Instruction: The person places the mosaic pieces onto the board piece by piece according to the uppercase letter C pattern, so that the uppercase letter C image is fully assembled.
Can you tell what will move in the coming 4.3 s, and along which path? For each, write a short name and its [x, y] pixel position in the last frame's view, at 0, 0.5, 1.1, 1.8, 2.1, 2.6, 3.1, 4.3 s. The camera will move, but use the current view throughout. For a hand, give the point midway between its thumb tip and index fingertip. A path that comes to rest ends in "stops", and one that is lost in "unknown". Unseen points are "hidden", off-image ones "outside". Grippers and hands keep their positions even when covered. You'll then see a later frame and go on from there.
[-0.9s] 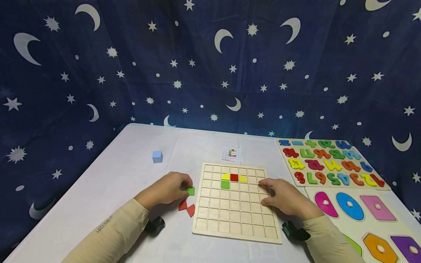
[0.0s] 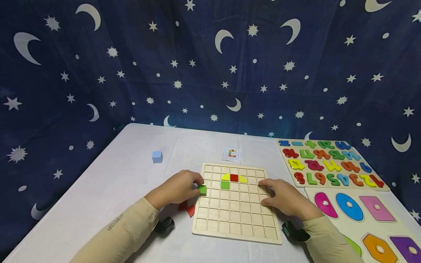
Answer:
green square tile: [203, 190] [214, 190] [222, 192] [223, 193] stops
left hand: [202, 190] [215, 190] [222, 192] [224, 193] [225, 193] [224, 193] [225, 192] [192, 184]

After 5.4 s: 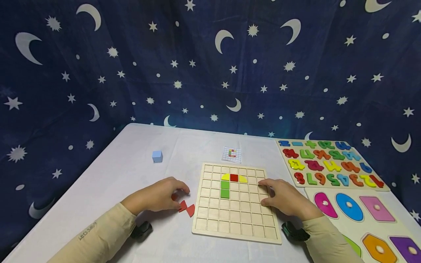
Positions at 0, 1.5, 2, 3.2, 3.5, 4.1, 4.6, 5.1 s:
red quarter-circle tile: [183, 206] [184, 195] [185, 195] [187, 196] [188, 196] [199, 196] [211, 199] [222, 203]
left hand: [185, 202] [185, 197] [185, 197] [188, 197] [190, 198] [202, 198] [216, 201] [225, 206]

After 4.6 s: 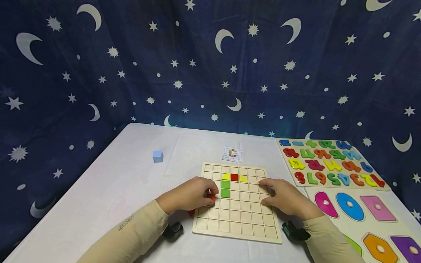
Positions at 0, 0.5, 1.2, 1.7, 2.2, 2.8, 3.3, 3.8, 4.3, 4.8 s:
red quarter-circle tile: [212, 199] [222, 203] stops
left hand: [216, 200] [225, 205] [227, 203] [226, 202] [226, 202] [226, 201] [210, 192] [191, 190] [178, 193] [172, 198]

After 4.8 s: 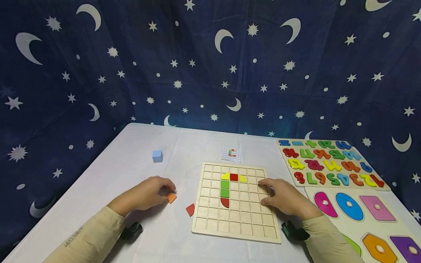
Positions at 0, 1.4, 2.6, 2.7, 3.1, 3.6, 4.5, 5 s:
orange square tile: [172, 197] [187, 190] [206, 193] [206, 193] [212, 194] [220, 192] [229, 198] [231, 200]
left hand: [171, 198] [185, 192] [205, 194] [205, 194] [212, 194] [219, 192] [229, 198] [231, 201]

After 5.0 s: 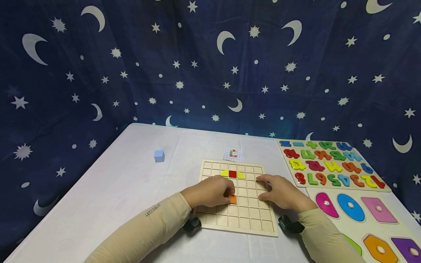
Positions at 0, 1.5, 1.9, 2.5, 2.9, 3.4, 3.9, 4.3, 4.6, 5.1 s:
red quarter-circle tile: [191, 208] [191, 208] [191, 208] [191, 208] [190, 206] [190, 205] [190, 203] [191, 199] [192, 197] [191, 195]
left hand: [232, 200] [226, 194] [212, 191] [198, 194] [190, 201] [189, 199] [191, 204] [191, 201] [191, 200] [191, 197]

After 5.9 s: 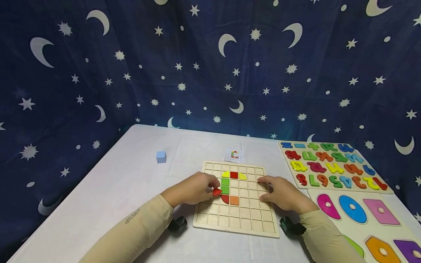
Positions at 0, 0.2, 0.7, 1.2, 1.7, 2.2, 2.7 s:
red quarter-circle tile: [217, 192] [224, 195] [237, 199] [241, 201] [244, 201] stops
left hand: [217, 193] [225, 196] [238, 199] [242, 202] [244, 202] stops

